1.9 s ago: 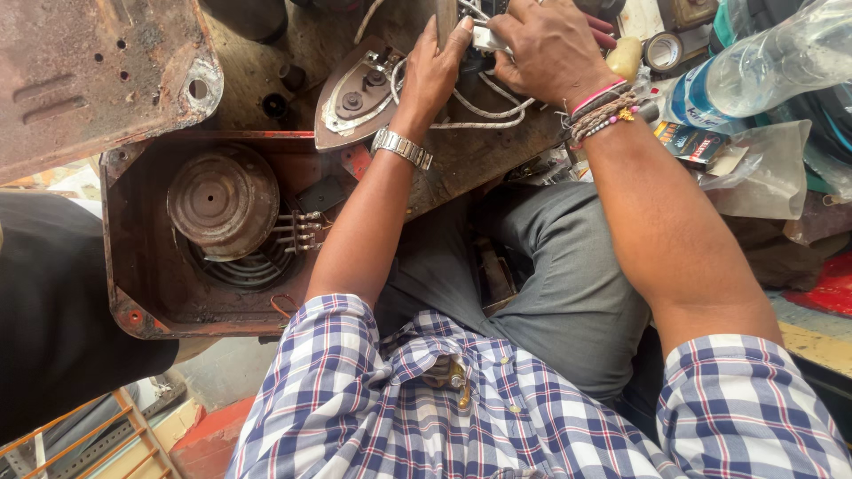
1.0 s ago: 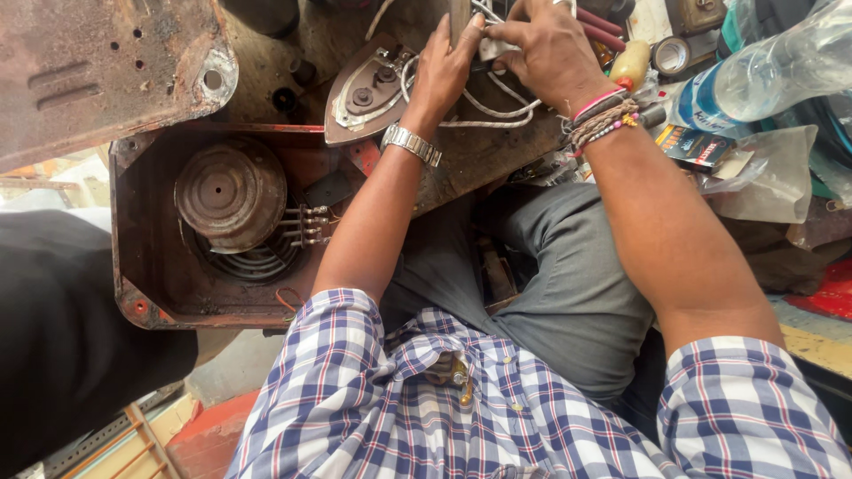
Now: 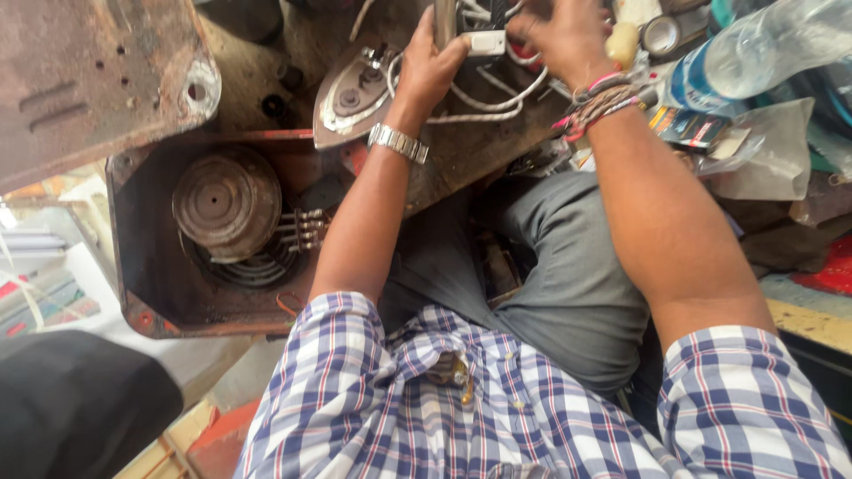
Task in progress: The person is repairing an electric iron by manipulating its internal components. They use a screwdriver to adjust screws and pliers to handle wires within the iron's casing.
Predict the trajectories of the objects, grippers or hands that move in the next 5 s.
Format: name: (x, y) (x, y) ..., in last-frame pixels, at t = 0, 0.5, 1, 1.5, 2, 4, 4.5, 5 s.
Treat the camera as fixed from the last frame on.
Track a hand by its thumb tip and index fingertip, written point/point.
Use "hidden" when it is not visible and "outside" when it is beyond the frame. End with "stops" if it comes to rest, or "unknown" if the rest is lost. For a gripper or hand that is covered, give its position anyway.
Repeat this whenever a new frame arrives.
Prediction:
iron top cover with black handle and white cord: (466, 23) (469, 26) (468, 26) (465, 26) (468, 29) hidden (532, 23) (433, 38)
triangular metal iron soleplate: (358, 93) (358, 93) (358, 93) (358, 93) (358, 93) (358, 93) (353, 101) (349, 109)
left hand: (464, 40)/(443, 10) (468, 41)/(452, 9) (469, 38)/(450, 8) (466, 40)/(452, 11) (466, 36)/(456, 23) unknown
right hand: (514, 29)/(524, 20) (494, 36)/(491, 28) (489, 41)/(485, 35) (488, 42)/(484, 38) (489, 26)/(492, 37) unknown

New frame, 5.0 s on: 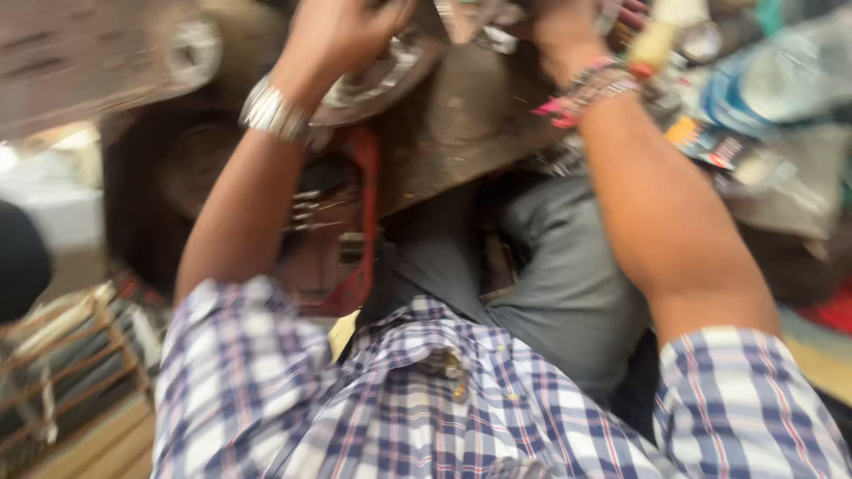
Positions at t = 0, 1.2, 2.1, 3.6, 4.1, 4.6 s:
iron top cover with black handle and white cord: (473, 16) (522, 15) (501, 26) hidden hidden (486, 37)
triangular metal iron soleplate: (378, 80) (430, 92) stops
left hand: (421, 39)/outside (451, 133)/(434, 14) (447, 70)/(463, 47) (464, 58)/(454, 44) (464, 55)/(452, 51) (471, 55)/(457, 55)
right hand: (517, 14)/(518, 17) (570, 2)/outside (528, 16)/outside unknown

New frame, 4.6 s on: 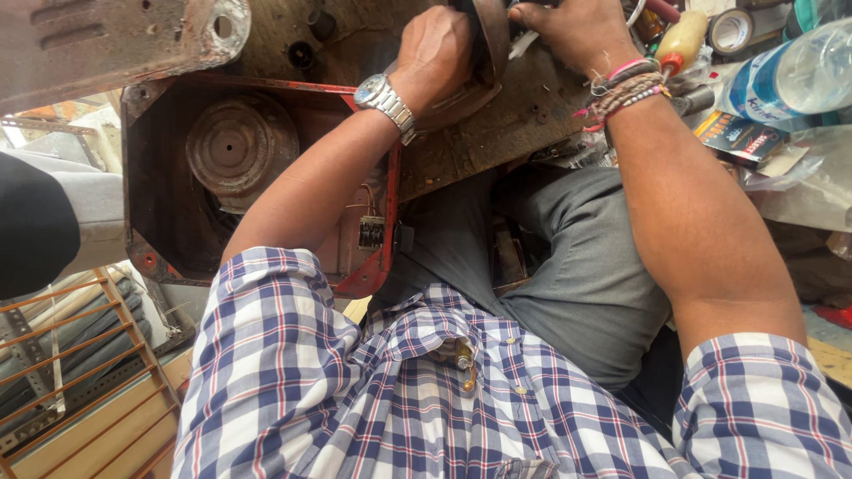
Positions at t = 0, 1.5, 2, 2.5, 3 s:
left hand: (475, 46)/(461, 45) (472, 48)/(457, 43) (455, 46)/(454, 17) (463, 46)/(457, 30) (467, 49)/(466, 33)

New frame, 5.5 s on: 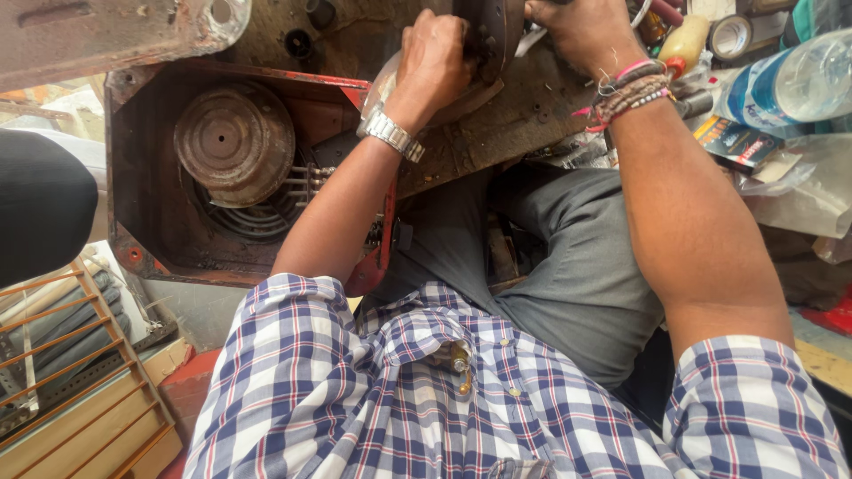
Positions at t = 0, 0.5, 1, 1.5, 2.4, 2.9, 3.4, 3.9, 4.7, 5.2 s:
left hand: (468, 60)/(463, 43) (477, 60)/(471, 35) (480, 58)/(469, 40) (491, 70)/(472, 43) (478, 56)/(474, 49) (456, 44)/(452, 33) (465, 37)/(462, 32) (456, 42)/(456, 35) (466, 49)/(454, 36) (465, 43)/(461, 33)

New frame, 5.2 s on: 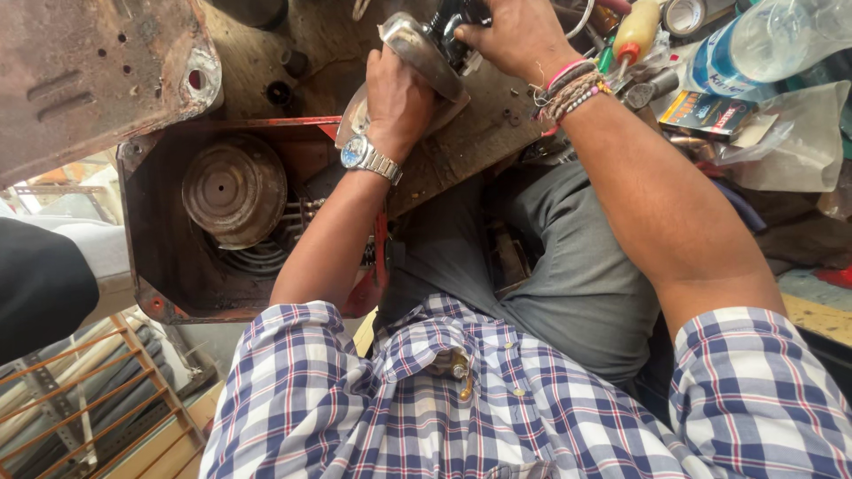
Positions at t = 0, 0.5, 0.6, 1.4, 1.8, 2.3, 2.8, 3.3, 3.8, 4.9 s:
iron top cover with black handle and white cord: (447, 40) (447, 35) (450, 36) (448, 40) (446, 41) (437, 46) (449, 47) (445, 50) (456, 59) (456, 45)
left hand: (430, 70)/(425, 62) (422, 69)/(417, 44) (420, 65)/(413, 40) (420, 68)/(416, 55) (431, 76)/(418, 65) (429, 67)/(427, 57) (429, 79)/(424, 62) (453, 85)/(437, 69) (443, 84)/(434, 65) (451, 82)/(442, 51)

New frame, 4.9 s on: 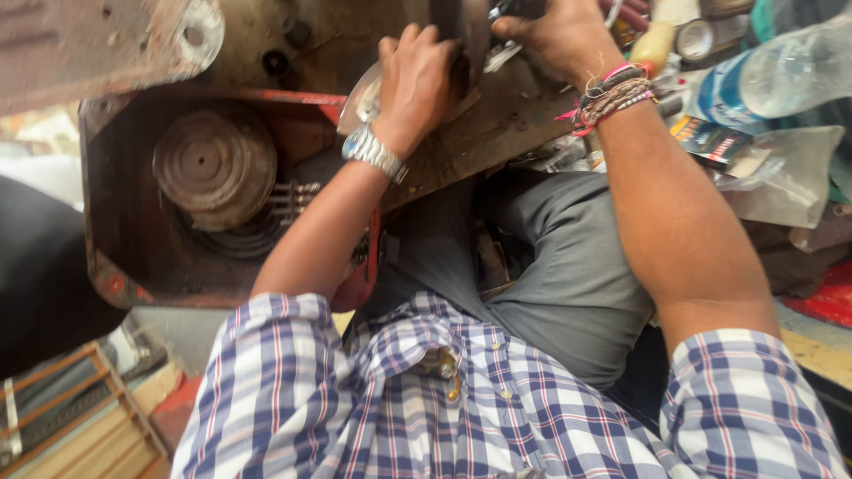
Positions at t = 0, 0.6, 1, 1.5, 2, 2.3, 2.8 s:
left hand: (460, 69)/(455, 36) (472, 89)/(457, 57) (435, 69)/(431, 53) (446, 66)/(437, 63) (461, 71)/(449, 63) (457, 65)/(448, 68) (470, 82)/(453, 65)
right hand: (499, 27)/(524, 1) outside (536, 2)/outside (501, 34)/outside (496, 28)/outside (496, 26)/outside (497, 27)/outside

